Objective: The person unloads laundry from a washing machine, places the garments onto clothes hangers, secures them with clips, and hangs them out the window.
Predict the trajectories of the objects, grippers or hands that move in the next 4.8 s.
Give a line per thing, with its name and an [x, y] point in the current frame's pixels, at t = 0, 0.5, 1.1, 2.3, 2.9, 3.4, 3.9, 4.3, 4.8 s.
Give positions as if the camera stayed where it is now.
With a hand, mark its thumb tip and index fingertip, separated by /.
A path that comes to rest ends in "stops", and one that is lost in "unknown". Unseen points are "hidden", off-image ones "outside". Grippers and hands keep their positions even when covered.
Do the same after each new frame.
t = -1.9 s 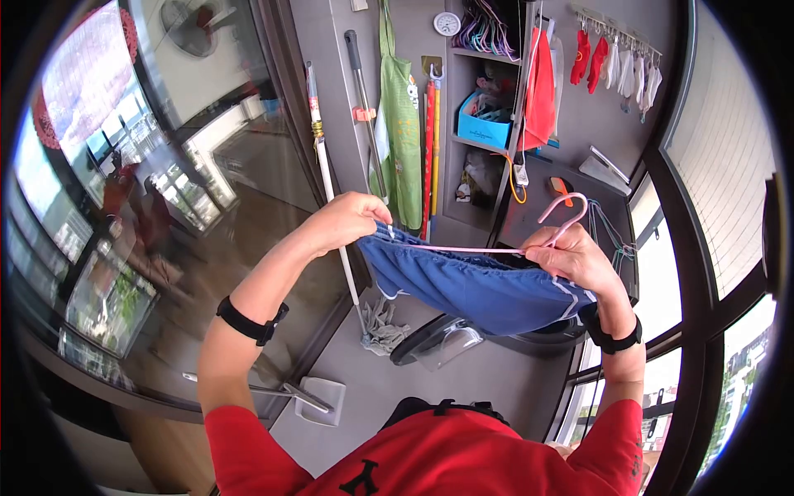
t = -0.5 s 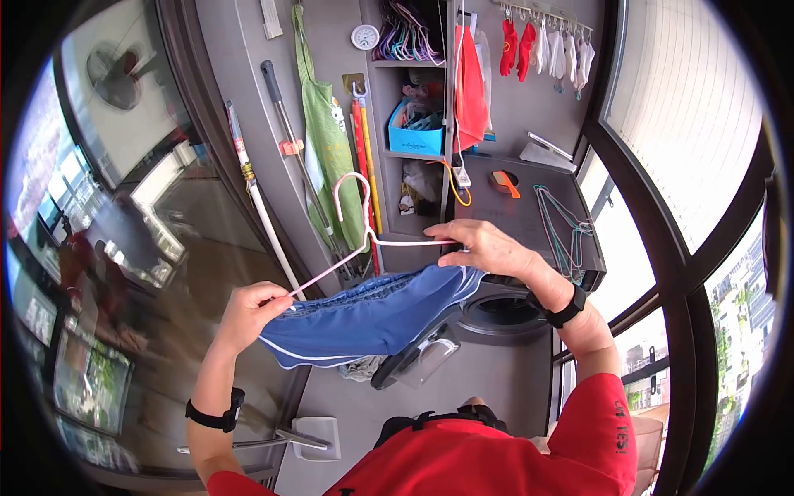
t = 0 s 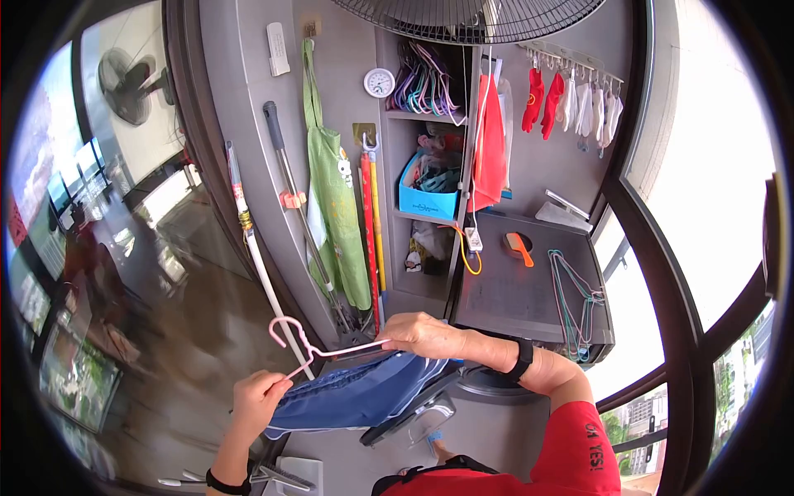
blue shorts with white trim: [354, 394] [337, 356] [348, 349] [336, 361] [322, 403] outside hidden hidden hidden
pink clothes hanger: [313, 352] [271, 369] [282, 373] [273, 378] [254, 414] outside hidden hidden hidden
wooden clothespin: hidden hidden hidden [397, 183] [348, 289] [293, 469] hidden hidden hidden
left hand: [288, 386]/[284, 384] [265, 398]/[258, 397] [276, 398]/[272, 397] [268, 407]/[262, 412] [262, 453]/[257, 456] outside unknown
right hand: [387, 351]/[381, 342] [422, 178]/[422, 179] [414, 189]/[415, 195] [407, 169]/[395, 170] [351, 275]/[340, 281] [288, 463]/[279, 464] unknown

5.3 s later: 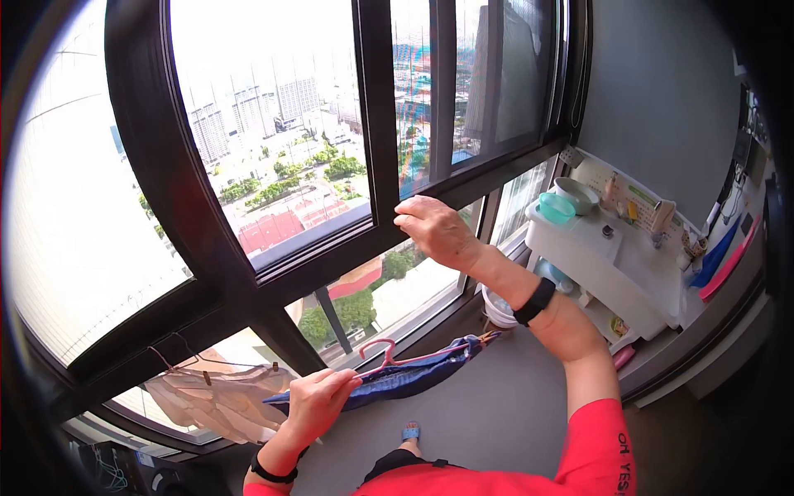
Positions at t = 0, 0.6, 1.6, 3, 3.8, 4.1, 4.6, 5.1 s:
blue shorts with white trim: [395, 378] [344, 291] [327, 100] [419, 109] [425, 137] [430, 160] [424, 178] [422, 189]
pink clothes hanger: [388, 361] [341, 279] [369, 81] [451, 80] [434, 95] [433, 125] [432, 156] [441, 162]
wooden clothespin: [489, 336] [413, 220] [408, 74] hidden hidden hidden hidden hidden
dark-framed sliding window: [453, 99] [457, 102] [479, 90] [490, 62] stops
left hand: [359, 382]/[354, 377] [325, 291]/[322, 284] [360, 100]/[349, 102] [393, 114]/[377, 83] [394, 159]/[386, 162] [395, 182]/[387, 183] [399, 159]/[395, 158] [391, 145]/[385, 138]
right hand: [407, 228]/[404, 221] [382, 169]/[388, 168] [442, 144]/[445, 134] [445, 76]/[450, 89] [431, 90]/[435, 95] [430, 119]/[435, 124] [433, 149]/[438, 151] [442, 162]/[445, 161]

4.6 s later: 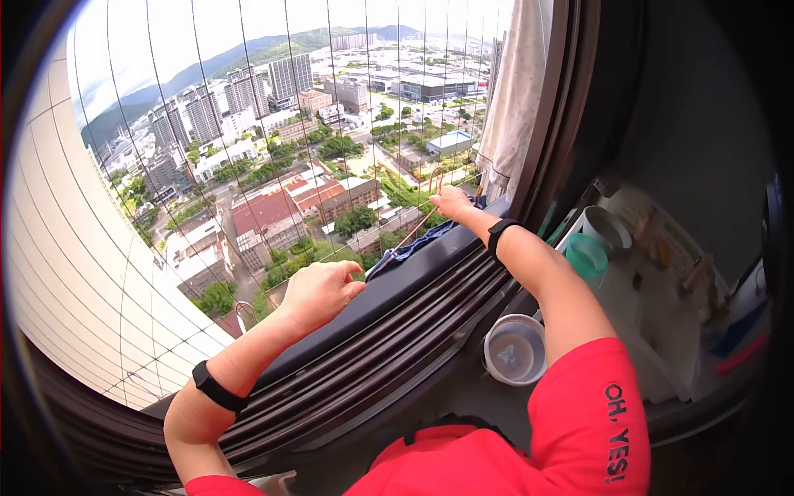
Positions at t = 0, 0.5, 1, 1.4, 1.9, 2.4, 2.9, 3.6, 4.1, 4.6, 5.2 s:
blue shorts with white trim: [416, 246] [413, 247] [418, 247] [410, 251] [407, 259] hidden hidden [432, 309] stops
left hand: [363, 288]/[356, 274] [323, 345]/[308, 317] [269, 444]/[260, 428] [269, 468]/[262, 456] [255, 467]/[249, 458] [247, 463]/[240, 454] [263, 492]/[257, 483] outside unknown
right hand: [432, 200]/[439, 201] [444, 208]/[448, 205] [456, 211]/[452, 205] [453, 210]/[449, 204] [438, 210]/[441, 213] [431, 227]/[443, 229] [409, 245]/[405, 236] [516, 439]/[512, 435] outside outside outside

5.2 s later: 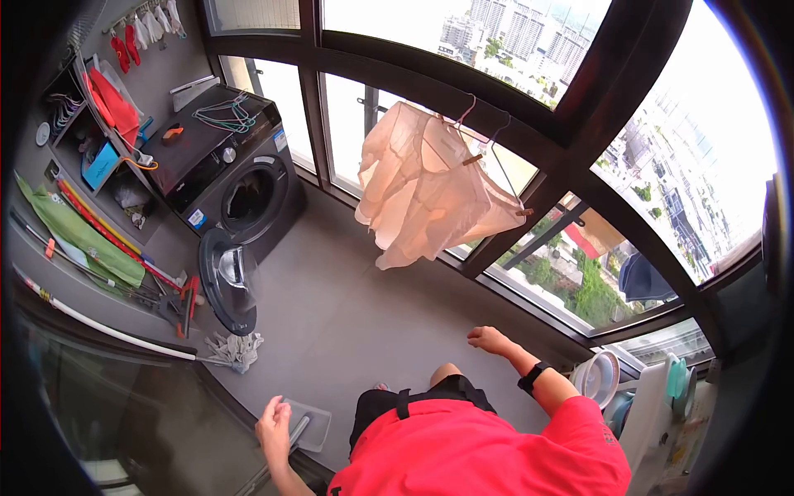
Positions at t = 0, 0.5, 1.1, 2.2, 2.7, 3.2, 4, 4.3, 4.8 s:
dark navy shorts with white pockets: hidden hidden hidden hidden hidden hidden [250, 180] [259, 194] [242, 187]
left hand: [285, 407]/[279, 399] [292, 384]/[282, 377] [297, 388]/[288, 389] [302, 360]/[300, 365] unknown
right hand: [469, 341]/[470, 338] [438, 299]/[438, 297] [342, 279]/[340, 279] [268, 221]/[269, 222] unknown

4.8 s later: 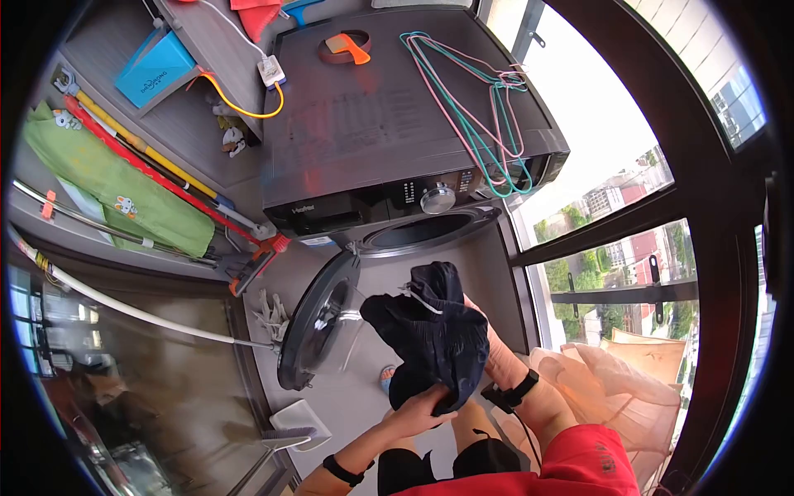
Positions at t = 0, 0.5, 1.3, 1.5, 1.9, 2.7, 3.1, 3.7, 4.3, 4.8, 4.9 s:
dark navy shorts with white pockets: [431, 337] [429, 467] outside outside outside hidden hidden outside outside outside outside
left hand: [456, 409]/[454, 387] [306, 414]/[295, 365] outside unknown
right hand: [452, 314]/[439, 295] [478, 494]/[473, 462] outside outside outside unknown

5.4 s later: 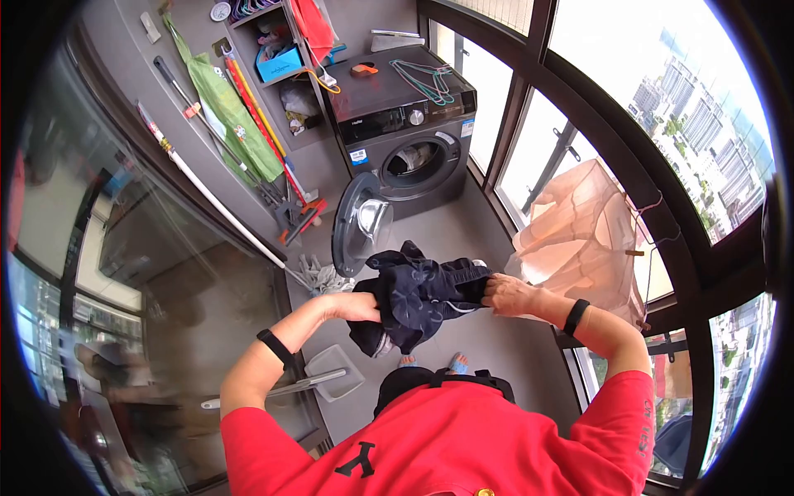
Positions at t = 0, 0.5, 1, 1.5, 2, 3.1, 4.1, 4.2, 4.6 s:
dark navy shorts with white pockets: [416, 295] [387, 280] [369, 295] [411, 268] [452, 304] [463, 306] [418, 277] [423, 287] [400, 267]
left hand: [383, 321]/[387, 315] [370, 231]/[392, 233] [393, 263]/[368, 271] [427, 285]/[424, 272] [487, 305]/[486, 297] [449, 259]/[466, 260] [307, 264]/[322, 264] [321, 263]/[334, 259] [372, 218]/[396, 222]
right hand: [486, 307]/[489, 298] [450, 267]/[446, 260] [381, 276]/[370, 279] [424, 253]/[414, 255] [455, 262]/[442, 264] [448, 290]/[448, 274] [544, 242]/[540, 241] [544, 257]/[541, 260] [425, 287]/[431, 253]

